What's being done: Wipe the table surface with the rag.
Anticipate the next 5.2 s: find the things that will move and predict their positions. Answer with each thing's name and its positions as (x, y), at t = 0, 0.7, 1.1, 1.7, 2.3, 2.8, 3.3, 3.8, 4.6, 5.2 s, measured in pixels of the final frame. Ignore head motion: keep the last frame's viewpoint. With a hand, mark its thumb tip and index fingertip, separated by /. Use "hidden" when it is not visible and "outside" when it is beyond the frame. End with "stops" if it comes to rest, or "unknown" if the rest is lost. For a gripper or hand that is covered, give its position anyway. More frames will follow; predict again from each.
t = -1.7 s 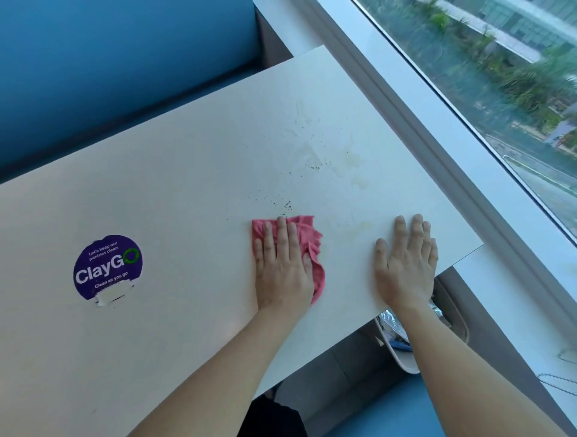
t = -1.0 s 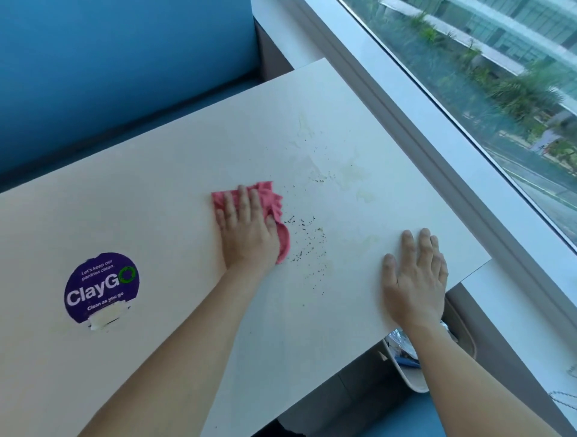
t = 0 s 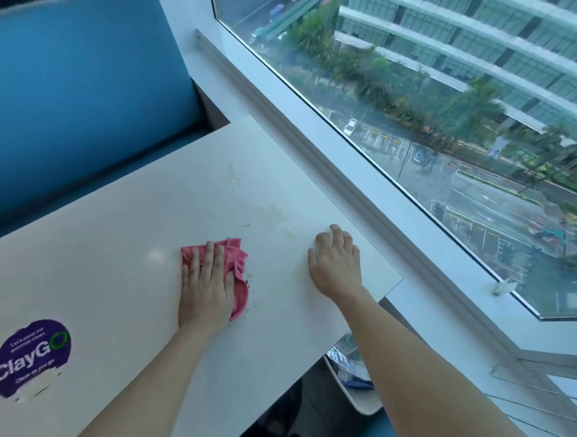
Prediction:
pink rag: (219, 272) (216, 243) (177, 236) (184, 227) (247, 200) (233, 164) (244, 199) (276, 217) (211, 170) (293, 214)
left hand: (228, 274)/(215, 253) (225, 244)/(210, 225) (184, 235)/(171, 218) (187, 227)/(179, 211) (250, 200)/(251, 185) (238, 159)/(234, 145) (242, 202)/(249, 189) (277, 220)/(285, 208) (208, 165)/(212, 154) (295, 209)/(303, 204)
right hand: (316, 249)/(320, 242) (314, 236)/(319, 214) (314, 235)/(319, 214) (315, 236)/(320, 214) (314, 236)/(319, 215) (314, 237)/(320, 216) (315, 236)/(320, 216) (315, 237)/(320, 216) (315, 238)/(321, 217) (324, 230)/(328, 216)

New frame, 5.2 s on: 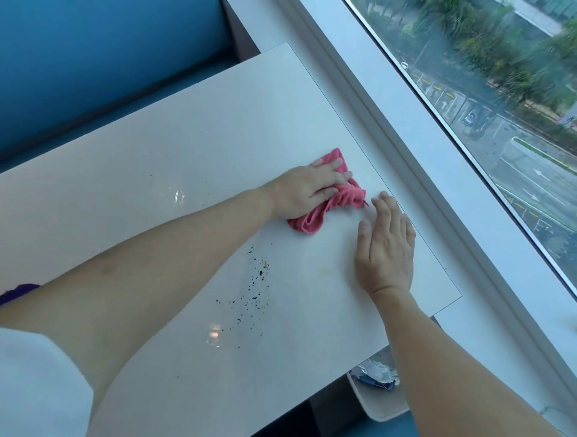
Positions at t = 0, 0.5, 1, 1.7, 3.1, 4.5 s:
pink rag: (329, 192) (322, 236) (316, 213) (257, 119) (228, 168) (87, 202)
left hand: (334, 188)/(344, 180) (323, 222)/(333, 209) (121, 173)/(126, 166) (113, 177)/(116, 157) (98, 222)/(108, 209) (21, 222)/(39, 214)
right hand: (369, 221)/(376, 200) (380, 220)/(375, 204) (271, 228)/(312, 188) (238, 116)/(240, 99) (242, 136)/(224, 135) (75, 222)/(60, 216)

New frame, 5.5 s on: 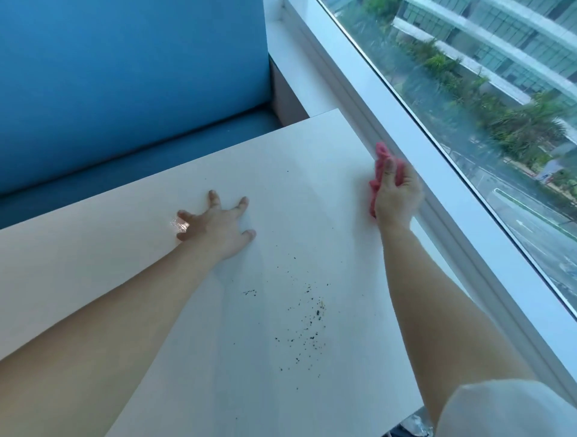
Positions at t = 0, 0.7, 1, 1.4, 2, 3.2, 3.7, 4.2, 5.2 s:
pink rag: (385, 178) (307, 213) (298, 240) (337, 145) (288, 208) (342, 273) (330, 286) (348, 268) (365, 230)
left hand: (254, 229)/(244, 200) (257, 228)/(244, 197) (241, 242)/(241, 205) (234, 251)/(239, 206) (236, 251)/(242, 204) (318, 258)/(309, 252) (264, 268)/(257, 249) (345, 270)/(350, 229) (285, 202)/(256, 224)
right hand: (389, 162)/(378, 166) (288, 225)/(281, 211) (309, 232)/(294, 234) (334, 144)/(324, 136) (275, 233)/(271, 208) (366, 262)/(354, 251) (431, 243)/(434, 258) (366, 232)/(375, 223) (447, 211)/(474, 215)

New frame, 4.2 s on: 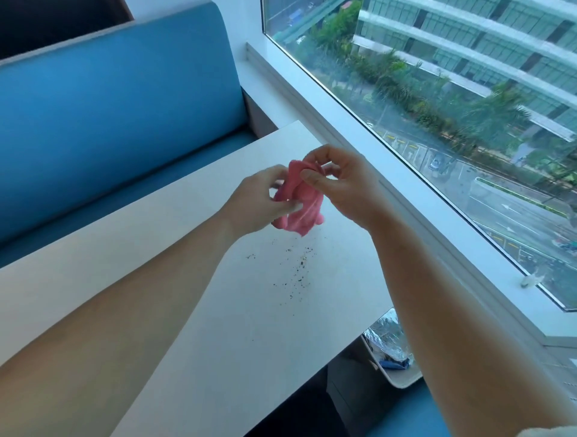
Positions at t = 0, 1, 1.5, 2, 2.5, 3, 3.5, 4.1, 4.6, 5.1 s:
pink rag: (300, 198) (310, 181) (294, 221) (292, 196) (275, 173) (294, 189) (295, 197) (290, 195) (291, 201) (280, 212)
left hand: (301, 204)/(300, 181) (262, 174)/(247, 188) (305, 175)/(306, 192) (282, 170)/(291, 168) (264, 127)/(269, 131) (287, 172)/(270, 150) (281, 196)/(273, 168) (269, 185)/(260, 189) (273, 195)/(266, 190) (267, 195)/(273, 195)
right hand: (302, 173)/(305, 167) (351, 162)/(363, 161) (306, 178)/(297, 193) (310, 201)/(298, 192) (312, 169)/(313, 172) (311, 149)/(305, 153) (322, 193)/(323, 142) (314, 186)/(319, 187) (320, 163)/(323, 172) (289, 205)/(286, 184)

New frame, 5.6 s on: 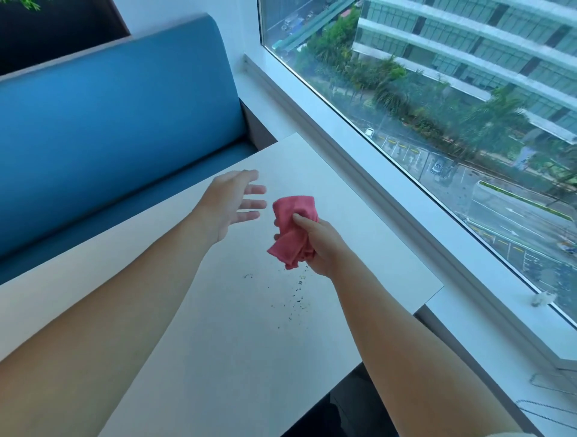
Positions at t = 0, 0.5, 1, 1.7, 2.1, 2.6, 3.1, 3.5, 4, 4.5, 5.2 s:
pink rag: (294, 231) (332, 156) (282, 156) (246, 182) (257, 249) (279, 246) (324, 172) (319, 174) (288, 255) (342, 231) (344, 191)
left hand: (256, 173)/(259, 178) (244, 215)/(230, 203) (241, 217)/(230, 203) (218, 211)/(217, 201) (199, 246)/(203, 237) (229, 227)/(230, 214) (244, 226)/(249, 210) (246, 226)/(250, 209) (248, 247)/(252, 238) (263, 244)/(271, 227) (272, 253)/(277, 235)
right hand: (292, 216)/(285, 222) (330, 147)/(328, 154) (279, 165)/(277, 143) (244, 189)/(227, 172) (253, 257)/(232, 252) (279, 237)/(270, 241) (328, 174)/(321, 171) (306, 179)/(303, 162) (278, 264)/(263, 248) (346, 214)/(333, 219) (339, 198)/(330, 192)

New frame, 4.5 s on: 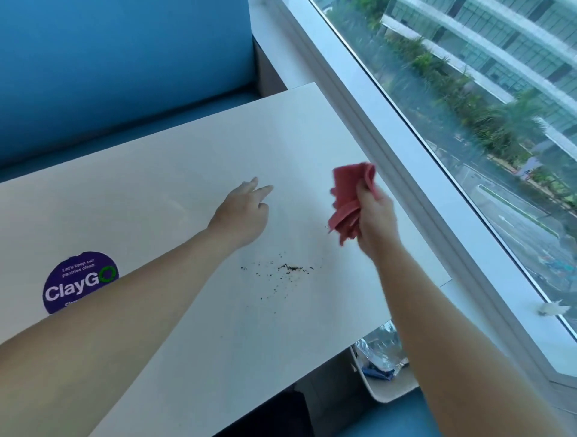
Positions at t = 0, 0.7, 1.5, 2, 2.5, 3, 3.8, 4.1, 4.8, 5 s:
pink rag: (352, 200) (359, 158) (298, 257) (373, 187) (296, 223) (300, 200) (210, 131) (144, 150) (185, 249) (209, 273)
left hand: (257, 202)/(269, 184) (266, 215)/(275, 196) (232, 226)/(240, 211) (221, 244)/(229, 220) (222, 238)/(231, 218) (190, 237)/(176, 210) (135, 228)/(139, 207) (117, 234)/(105, 203) (116, 231)/(117, 218) (136, 247)/(137, 229)
right hand: (361, 180)/(344, 185) (351, 165)/(343, 157) (300, 270)/(278, 239) (375, 181)/(368, 166) (297, 235)/(279, 207) (309, 193)/(298, 194) (203, 131)/(209, 105) (115, 158)/(121, 140) (184, 265)/(153, 263) (208, 288)/(179, 287)

